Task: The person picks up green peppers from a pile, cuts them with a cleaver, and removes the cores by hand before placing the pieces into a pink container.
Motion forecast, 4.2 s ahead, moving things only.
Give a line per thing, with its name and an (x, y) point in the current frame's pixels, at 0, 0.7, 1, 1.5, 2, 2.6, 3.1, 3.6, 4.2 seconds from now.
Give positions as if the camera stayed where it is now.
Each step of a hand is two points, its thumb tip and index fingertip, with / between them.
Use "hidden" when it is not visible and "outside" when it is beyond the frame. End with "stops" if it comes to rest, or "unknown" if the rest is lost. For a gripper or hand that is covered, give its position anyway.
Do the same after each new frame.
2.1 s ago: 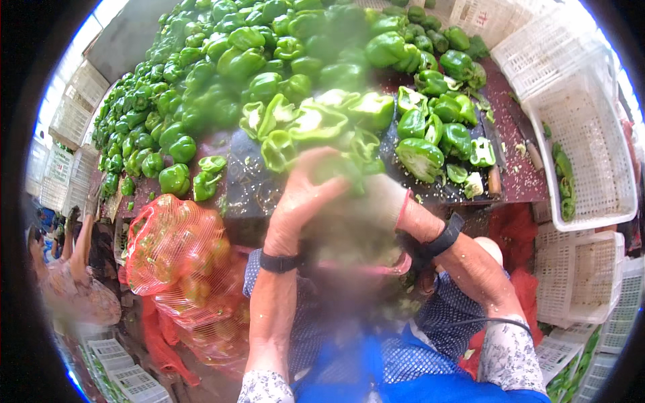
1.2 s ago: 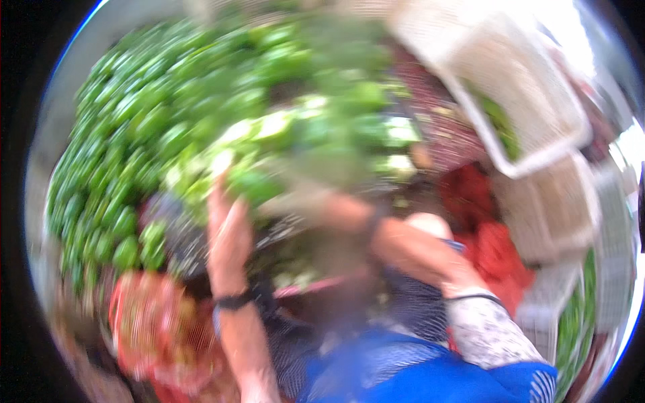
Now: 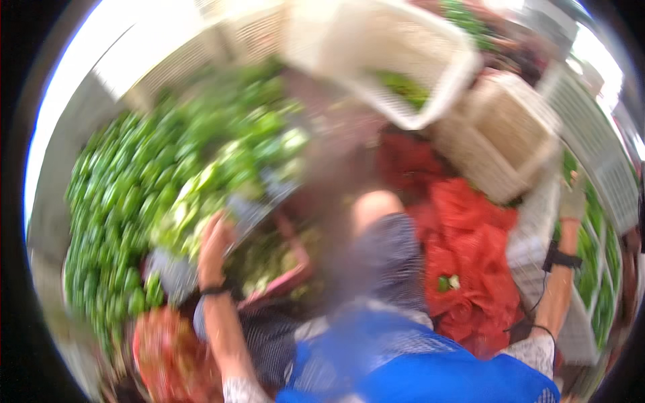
large green pepper half: hidden (250, 204) (209, 241) (219, 236) (201, 240) (198, 255) (199, 238) (201, 248) (212, 244)
left hand: (218, 222)/(221, 212) (203, 231)/(207, 221) (190, 235)/(200, 220) (192, 234)/(201, 223) (178, 243)/(194, 226) (167, 242)/(185, 228) (165, 234)/(183, 214) (174, 231)/(194, 215) (179, 233)/(193, 225)
right hand: (553, 175)/(562, 160) (256, 200)/(254, 193) (212, 231)/(199, 218) (227, 238)/(210, 227) (201, 253)/(192, 230) (195, 266)/(189, 253) (191, 241)/(187, 233) (190, 248)/(183, 236) (207, 235)/(205, 226)

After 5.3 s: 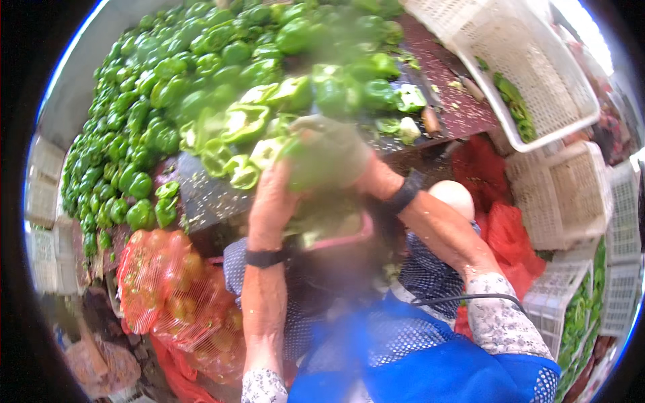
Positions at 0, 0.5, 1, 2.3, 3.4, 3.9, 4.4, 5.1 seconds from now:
large green pepper half: (304, 163) (410, 130) hidden hidden hidden hidden hidden hidden
green pepper half: (331, 98) (331, 98) (331, 98) (319, 116) (282, 132) (269, 139) (270, 143) (266, 171)
left hand: (284, 153)/(296, 138) (295, 157)/(304, 147) (315, 151)/(323, 156) (307, 134)/(298, 119) (266, 135)/(265, 119) (252, 140)/(258, 121) (268, 149)/(261, 128) (266, 159)/(268, 133)
right hand: (305, 131)/(297, 122) (437, 111)/(421, 110) (594, 257)/(592, 253) (334, 131)/(330, 123) (294, 149)/(287, 122) (270, 154)/(264, 139) (271, 153)/(276, 130) (286, 132)/(280, 127)

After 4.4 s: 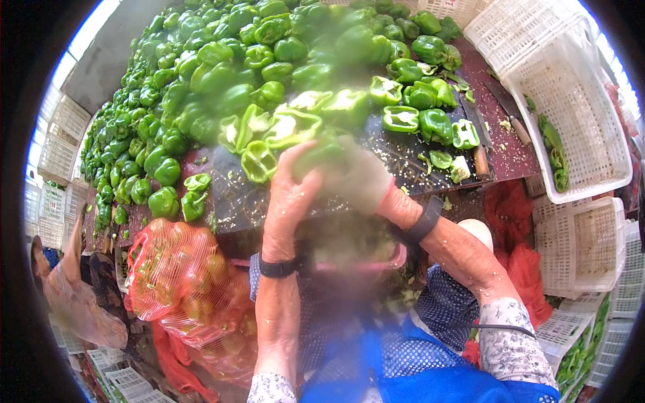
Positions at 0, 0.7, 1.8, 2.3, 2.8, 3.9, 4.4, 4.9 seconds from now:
green pepper half: (322, 159) (316, 191) (318, 177) (313, 185) (301, 183) (350, 154) (533, 174) hidden
left hand: (321, 168)/(316, 142) (320, 180)/(323, 149) (318, 170)/(320, 149) (302, 179)/(314, 152) (311, 187)/(301, 161) (286, 153)/(305, 138) (301, 162)/(308, 143) (340, 165)/(349, 150)
right hand: (322, 170)/(330, 146) (342, 152)/(335, 144) (345, 158)/(347, 142) (362, 154)/(356, 141) (360, 163)/(360, 154) (353, 143)/(343, 141) (529, 173)/(527, 162) (608, 329)/(608, 324)

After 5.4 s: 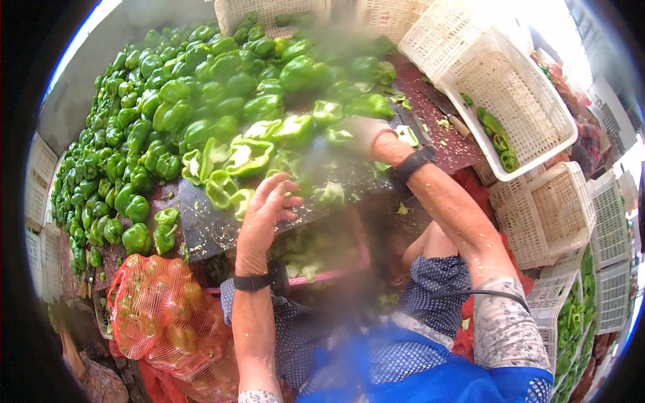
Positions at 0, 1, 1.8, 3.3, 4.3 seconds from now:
green pepper half: (341, 137) (271, 191) (264, 187) (303, 210) (327, 228)
small green pepper piece: (406, 136) (406, 136) (406, 136) (406, 136) (395, 129)
left hand: (278, 186)/(284, 175) (290, 199)/(277, 169) (249, 190)/(250, 157) (284, 167)/(298, 160) (330, 202)/(334, 190)
right hand: (345, 140)/(346, 133) (283, 210)/(280, 188) (291, 186)/(293, 175) (291, 139)/(283, 140) (398, 139)/(401, 126)

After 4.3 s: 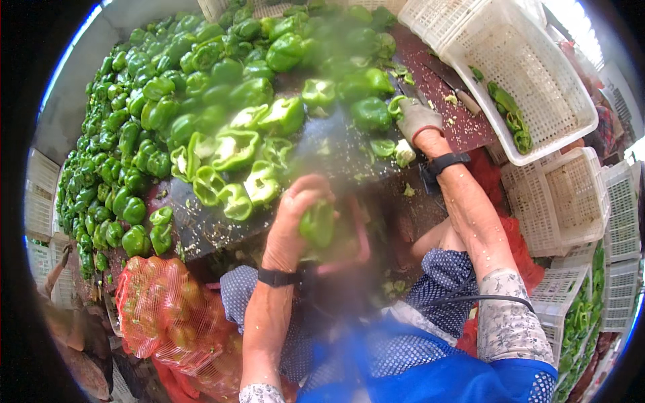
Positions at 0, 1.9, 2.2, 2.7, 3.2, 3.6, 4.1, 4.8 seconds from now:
green pepper half: (317, 224) (273, 235) (276, 213) (431, 166) hidden hidden hidden hidden
small green pepper piece: (397, 106) (279, 182) (300, 163) hidden hidden hidden hidden hidden
green pepper piece: (319, 94) (319, 94) (319, 94) (319, 94) (319, 94) (319, 94) (308, 118) (292, 159)
left hand: (320, 194)/(325, 180) (264, 193)/(264, 180) (257, 177)/(264, 166) (387, 175)/(388, 142) (343, 145)/(345, 131) (271, 175)/(277, 164) (266, 165)/(276, 150) (295, 183)/(265, 148)
right hand: (401, 117)/(405, 102) (322, 178)/(311, 159) (305, 172)/(310, 155) (428, 197)/(441, 174) (613, 310)/(617, 310) (394, 110)/(395, 95) (305, 99)/(313, 90) (285, 168)/(277, 153)

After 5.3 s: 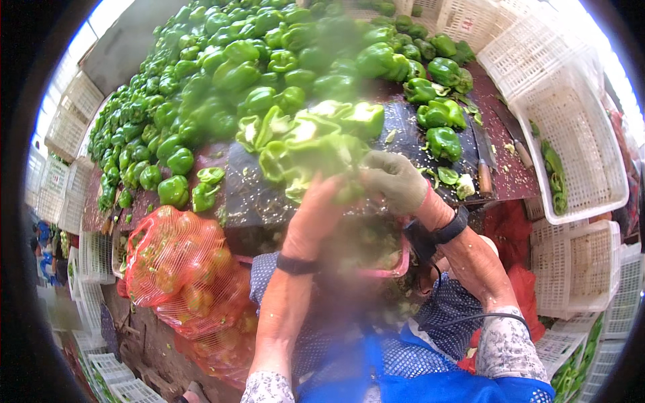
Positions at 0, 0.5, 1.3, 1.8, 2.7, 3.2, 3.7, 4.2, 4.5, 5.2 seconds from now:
green pepper piece: (348, 181) (394, 185) (476, 196) (420, 229) hidden hidden hidden hidden hidden hidden
green pepper half: (433, 115) hidden hidden hidden hidden hidden (414, 103) (347, 168) (351, 172) (343, 180)
left hand: (353, 182)/(350, 151) (339, 218)/(344, 203) (453, 235)/(449, 210) (355, 222)/(378, 213) (395, 169)/(395, 155) (362, 177)/(369, 167) (351, 167)/(360, 155) (336, 171)/(329, 143) (355, 185)/(335, 146) (340, 182)/(336, 152)
right hand: (363, 185)/(362, 176) (378, 198)/(380, 195) (409, 269)/(409, 243) (391, 267)/(396, 235) (580, 333)/(584, 327) (455, 142)/(457, 124) (407, 121)/(415, 97) (358, 183)/(355, 157) (350, 189)/(350, 161) (340, 208)/(327, 176)

